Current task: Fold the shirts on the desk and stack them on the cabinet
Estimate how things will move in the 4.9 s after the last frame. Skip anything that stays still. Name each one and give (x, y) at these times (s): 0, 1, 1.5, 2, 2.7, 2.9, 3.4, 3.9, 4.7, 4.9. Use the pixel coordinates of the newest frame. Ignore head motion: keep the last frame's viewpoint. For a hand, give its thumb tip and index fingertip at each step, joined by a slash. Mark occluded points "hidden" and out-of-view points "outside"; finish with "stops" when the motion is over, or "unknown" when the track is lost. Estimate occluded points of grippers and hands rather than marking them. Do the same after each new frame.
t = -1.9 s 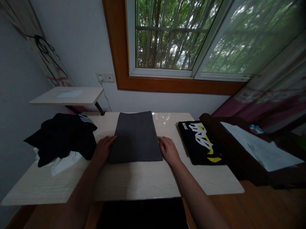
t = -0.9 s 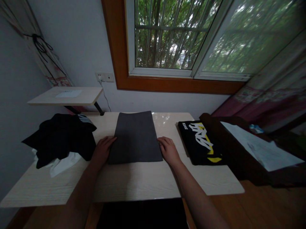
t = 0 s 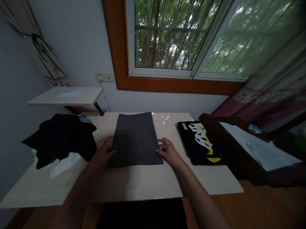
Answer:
dark gray shirt: (135, 139) (138, 160) stops
left hand: (116, 150)/(111, 137) (120, 133)/(116, 124) (118, 136)/(123, 131) (119, 136)/(116, 133) (117, 130)/(114, 128) (118, 131)/(114, 127) (117, 132)/(119, 132) (117, 131)/(118, 128) (119, 132)/(122, 129) (119, 132)/(121, 128)
right hand: (157, 151)/(160, 153) (153, 130)/(152, 126) (156, 134)/(154, 131) (156, 133)/(156, 131) (157, 128)/(159, 124) (155, 129)/(156, 125) (157, 130)/(154, 131) (156, 128)/(153, 125) (157, 131)/(152, 126) (156, 131)/(152, 127)

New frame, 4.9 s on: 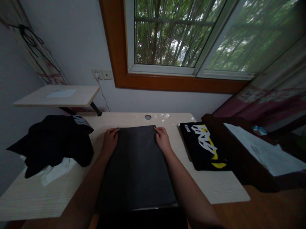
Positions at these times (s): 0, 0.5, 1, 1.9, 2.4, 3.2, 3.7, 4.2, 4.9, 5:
dark gray shirt: (137, 164) (138, 164) (137, 164) (138, 136) (134, 142) (138, 158) stops
left hand: (117, 134)/(120, 130) (117, 141)/(112, 133) (121, 152)/(115, 139) (121, 126)/(109, 110) (116, 155)/(112, 137) (121, 168)/(117, 144) (116, 154)/(112, 144) (118, 150)/(115, 144) (113, 153)/(113, 146) (113, 153)/(113, 146)
right hand: (157, 133)/(153, 128) (158, 137)/(158, 130) (155, 152)/(157, 141) (161, 125)/(165, 113) (156, 156)/(158, 135) (158, 156)/(160, 140) (160, 154)/(161, 141) (160, 147)/(158, 146) (162, 148)/(161, 144) (162, 148)/(161, 143)

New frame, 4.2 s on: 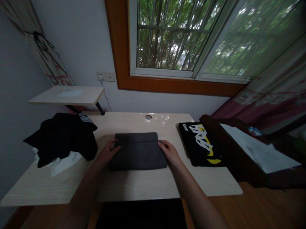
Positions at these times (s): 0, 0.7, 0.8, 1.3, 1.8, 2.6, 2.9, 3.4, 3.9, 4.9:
dark gray shirt: (138, 151) (137, 152) (137, 152) (137, 152) (137, 152) (138, 151) (138, 152) (138, 151) (137, 151) (137, 144)
left hand: (120, 146)/(118, 141) (116, 148)/(115, 142) (116, 148)/(115, 142) (115, 148)/(115, 142) (115, 148)/(116, 143) (115, 149)/(116, 143) (115, 149)/(116, 143) (115, 149)/(116, 143) (115, 149)/(116, 143) (118, 141)/(112, 130)
right hand: (159, 144)/(158, 143) (161, 144)/(160, 141) (161, 144)/(161, 141) (161, 144)/(162, 140) (161, 145)/(161, 141) (160, 145)/(160, 143) (160, 145)/(160, 143) (160, 145)/(160, 143) (160, 145)/(160, 143) (158, 133)/(161, 125)

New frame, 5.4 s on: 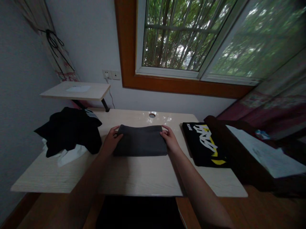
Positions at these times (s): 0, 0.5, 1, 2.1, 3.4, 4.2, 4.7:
left hand: (122, 134)/(119, 126) (137, 139)/(141, 133) (131, 137)/(131, 130) (120, 149)/(115, 142) (125, 140)/(126, 131) (117, 150)/(110, 141) (120, 136)/(114, 130)
right hand: (161, 132)/(162, 126) (147, 136)/(145, 129) (148, 139)/(150, 130) (163, 151)/(163, 145) (156, 141)/(155, 134) (160, 141)/(157, 135) (159, 148)/(159, 148)

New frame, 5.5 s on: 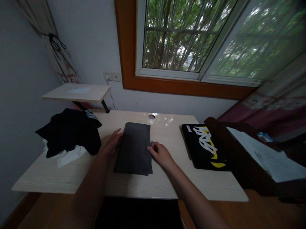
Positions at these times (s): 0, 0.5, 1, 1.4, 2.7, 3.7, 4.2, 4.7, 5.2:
dark gray shirt: (135, 148) (137, 156) (137, 155) (138, 156) (207, 142) (209, 142) stops
left hand: (123, 132)/(121, 129) (131, 135)/(131, 132) (128, 136)/(127, 131) (128, 136)/(131, 134) (128, 135)/(131, 131) (129, 137)/(131, 132) stops
right hand: (149, 147)/(151, 149) (149, 153)/(154, 157) (147, 146)/(148, 138) (147, 146)/(145, 141) (210, 134)/(208, 133) (213, 133)/(211, 131) (219, 144)/(218, 131) (217, 132)/(217, 125) (188, 126)/(186, 121)

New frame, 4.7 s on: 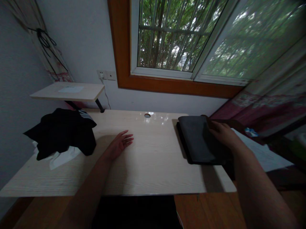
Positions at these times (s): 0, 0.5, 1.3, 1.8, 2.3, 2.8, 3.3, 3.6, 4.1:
left hand: (126, 136)/(128, 131) (125, 137)/(127, 132) (126, 136)/(128, 132) (126, 136)/(128, 132) (126, 136)/(128, 131) (126, 136)/(128, 132) (126, 137)/(128, 132) (125, 137)/(127, 133) (126, 137)/(126, 139)
right hand: (209, 129)/(209, 122) (182, 124)/(181, 119) (196, 147)/(193, 138) (186, 131)/(184, 125) (195, 122)/(198, 119) (175, 131)/(174, 124) (183, 145)/(178, 136) (162, 148)/(157, 140) (155, 146)/(151, 139)

